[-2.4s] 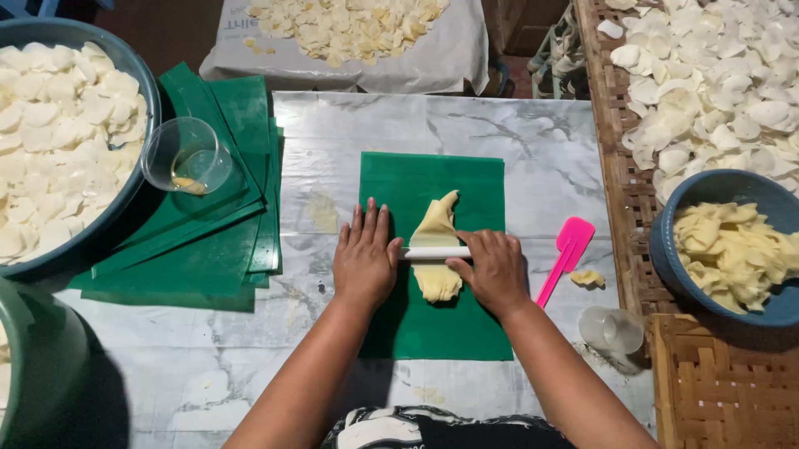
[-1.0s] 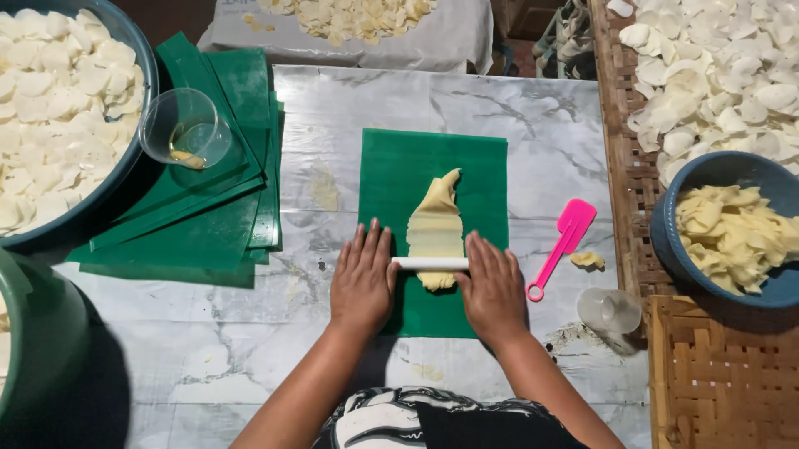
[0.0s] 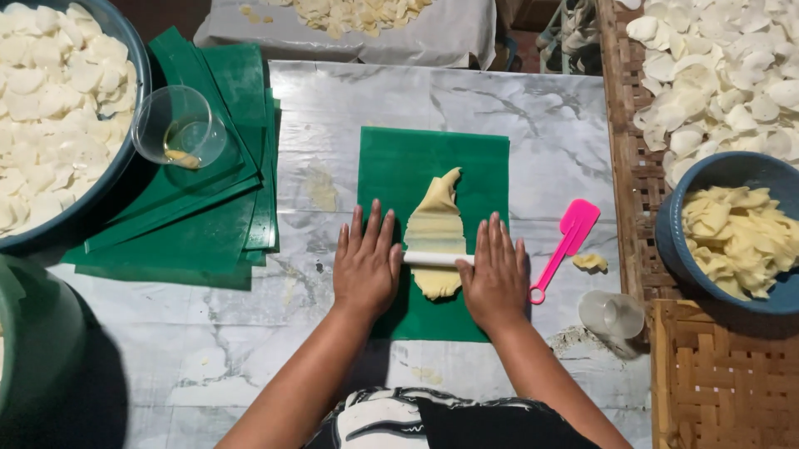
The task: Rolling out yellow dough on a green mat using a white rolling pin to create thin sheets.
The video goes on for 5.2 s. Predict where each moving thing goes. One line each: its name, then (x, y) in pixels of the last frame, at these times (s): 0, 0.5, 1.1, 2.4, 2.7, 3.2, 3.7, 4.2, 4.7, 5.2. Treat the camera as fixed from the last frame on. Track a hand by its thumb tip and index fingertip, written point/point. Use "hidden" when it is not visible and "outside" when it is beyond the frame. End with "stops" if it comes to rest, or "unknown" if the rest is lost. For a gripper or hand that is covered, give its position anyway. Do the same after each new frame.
white rolling pin: (436, 259) (434, 243) (433, 258) (431, 285) (467, 236) (440, 274) (437, 271) (434, 267) (433, 245) (436, 284)
left hand: (401, 247)/(391, 213) (404, 223)/(391, 191) (395, 226)/(385, 191) (395, 296)/(390, 256) (438, 297)/(435, 283) (387, 251)/(373, 211) (400, 255)/(387, 218) (397, 250)/(383, 212) (393, 205)/(378, 168) (395, 285)/(390, 254)
right hand: (455, 259)/(482, 223) (447, 243)/(462, 205) (457, 241)/(477, 207) (461, 296)/(463, 266) (508, 281)/(516, 256) (480, 288)/(473, 267) (462, 271)/(482, 235) (459, 259)/(478, 224) (458, 214)/(473, 179) (471, 298)/(470, 274)

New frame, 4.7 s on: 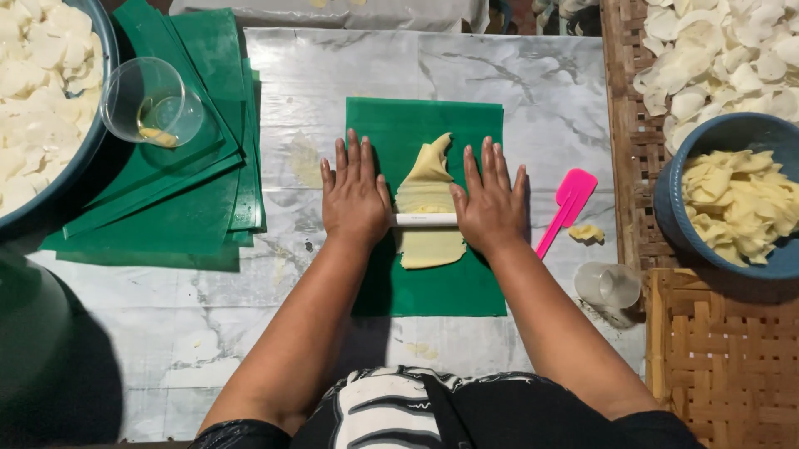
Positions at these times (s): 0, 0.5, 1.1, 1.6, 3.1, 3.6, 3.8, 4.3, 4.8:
white rolling pin: (426, 220) (430, 259) (430, 214) (431, 217) (431, 226) (431, 267) (429, 241) (436, 268) (489, 220)
yellow dough sheet: (428, 206) (428, 212) (430, 204) (427, 202) (430, 208) (427, 220) (429, 218) (435, 224) (435, 214)
left hand: (383, 179)/(366, 141) (388, 262)/(382, 230) (391, 218)/(377, 184) (386, 207)/(375, 175) (386, 179)/(373, 142) (391, 264)/(381, 224) (391, 210)/(377, 175) (404, 277)/(382, 239) (421, 248)/(414, 246)
right hand: (451, 187)/(466, 149) (466, 272)/(464, 248) (454, 237)/(477, 196) (454, 234)/(459, 198) (459, 179)/(483, 147) (457, 274)/(481, 237) (458, 211)/(473, 181) (476, 280)/(479, 262) (533, 267)/(541, 254)

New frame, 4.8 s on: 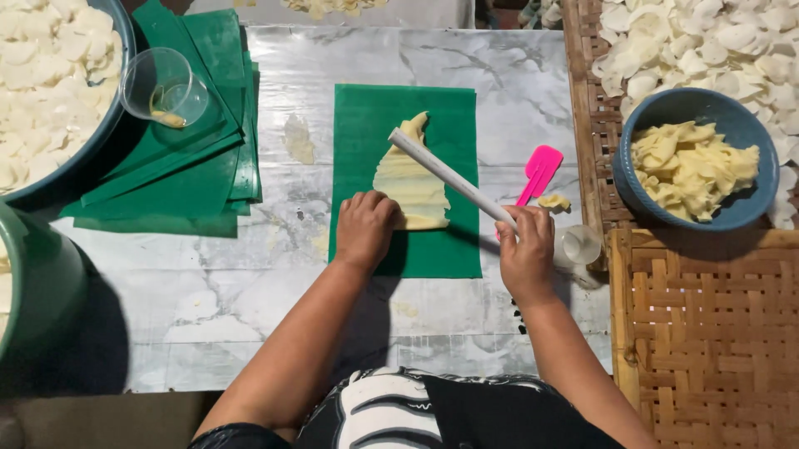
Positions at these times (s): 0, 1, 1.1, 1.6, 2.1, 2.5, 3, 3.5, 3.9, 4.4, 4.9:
white rolling pin: (457, 182) (408, 232) (404, 226) (403, 205) (405, 222) (403, 176) (407, 213) (401, 225) (411, 181) (407, 165) (404, 172)
left hand: (400, 215)/(393, 212) (369, 220)/(359, 187) (369, 204)/(359, 171) (367, 166)/(352, 136) (369, 205)/(355, 173) (368, 115)/(352, 85) (371, 208)/(363, 178) (375, 228)/(384, 218) (385, 184)/(383, 169) (378, 142)/(365, 113) (379, 157)/(361, 127)
right hand: (497, 222)/(503, 210) (427, 239)/(450, 203) (426, 224)/(448, 190) (428, 181)/(441, 149) (429, 220)/(450, 183) (425, 127)/(446, 94) (437, 201)/(440, 180) (419, 141)/(424, 134) (434, 172)/(456, 183) (427, 144)/(446, 116) (422, 154)/(441, 123)

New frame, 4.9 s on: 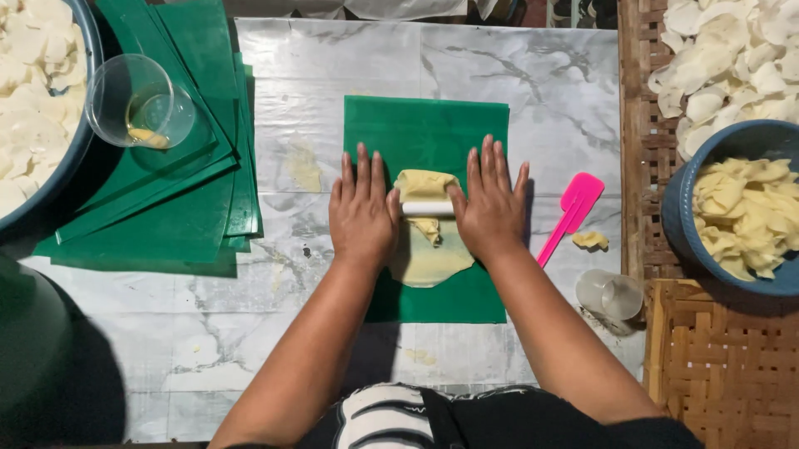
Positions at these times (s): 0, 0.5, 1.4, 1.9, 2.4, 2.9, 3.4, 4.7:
white rolling pin: (427, 208) (423, 200) (427, 185) (430, 247) (426, 221) (425, 259) (431, 204) (427, 222)
left hand: (398, 192)/(378, 154) (386, 168)/(371, 133) (388, 138)/(373, 103) (391, 246)/(386, 215) (387, 173)/(370, 135) (386, 261)/(373, 222) (390, 178)/(384, 133) (386, 220)/(374, 181)
right hand: (448, 187)/(471, 150) (449, 169)/(472, 134) (449, 141)/(474, 102) (461, 261)/(463, 240) (452, 182)/(470, 144) (455, 264)/(474, 227) (463, 202)/(476, 180) (450, 232)/(473, 189)

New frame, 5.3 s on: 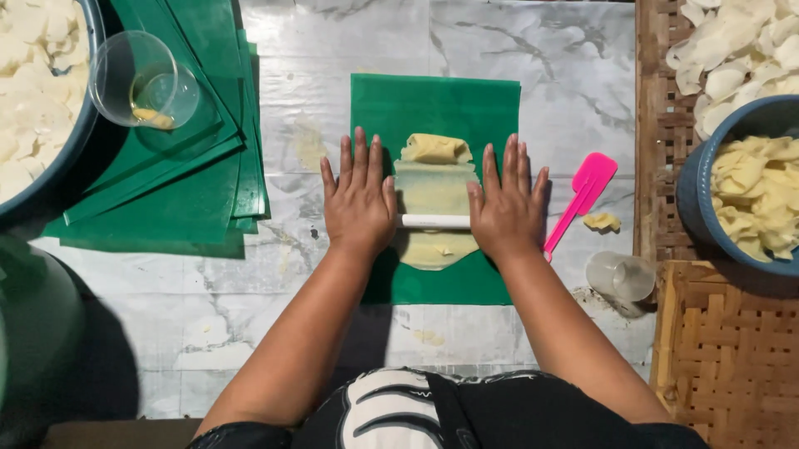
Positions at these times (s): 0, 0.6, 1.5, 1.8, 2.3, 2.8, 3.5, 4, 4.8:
white rolling pin: (436, 221) (435, 210) (437, 270) (438, 245) (440, 219) (441, 163) (444, 181) (436, 171) (433, 167)
left hand: (392, 176)/(376, 135) (392, 170)/(376, 130) (395, 262)/(384, 222) (395, 209)/(381, 170) (401, 216)/(389, 175) (419, 110)/(419, 78) (410, 164)/(400, 118) (398, 149)/(383, 108) (392, 134)/(374, 94)
right hand: (468, 183)/(489, 145) (467, 174)/(481, 135) (472, 269)/(490, 230) (473, 219)/(493, 181) (459, 238)/(495, 190) (462, 134)/(458, 110) (477, 196)/(479, 174) (461, 154)/(485, 116) (469, 141)/(487, 107)

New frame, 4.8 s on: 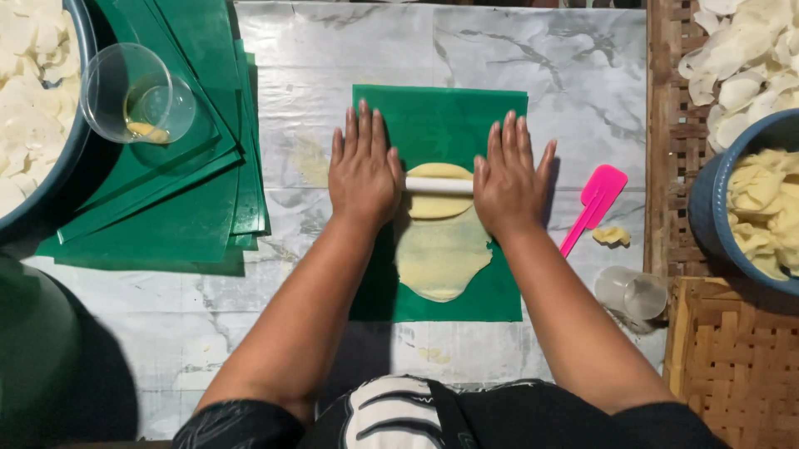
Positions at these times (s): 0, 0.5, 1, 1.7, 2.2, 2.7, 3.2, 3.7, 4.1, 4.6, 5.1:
white rolling pin: (438, 186) (438, 202) (438, 241) (434, 213) (433, 201) (433, 199) (436, 242) (436, 276) (437, 263) (440, 227) (443, 163)
left hand: (397, 152)/(378, 112) (386, 135)/(362, 83) (393, 240)/(377, 199) (388, 186)/(371, 144) (388, 163)/(370, 122) (391, 130)/(365, 90) (390, 191)/(363, 141) (393, 257)/(377, 214) (394, 231)/(379, 190) (399, 227)/(380, 188) (397, 91)/(379, 45)
right hand: (475, 159)/(494, 124) (491, 145)/(521, 110) (469, 254)/(497, 212) (469, 187)/(487, 147) (465, 164)/(483, 122) (469, 139)/(504, 96) (484, 192)/(518, 154) (467, 263)/(488, 224) (470, 241)/(491, 202) (466, 243)/(497, 199) (474, 100)/(500, 58)

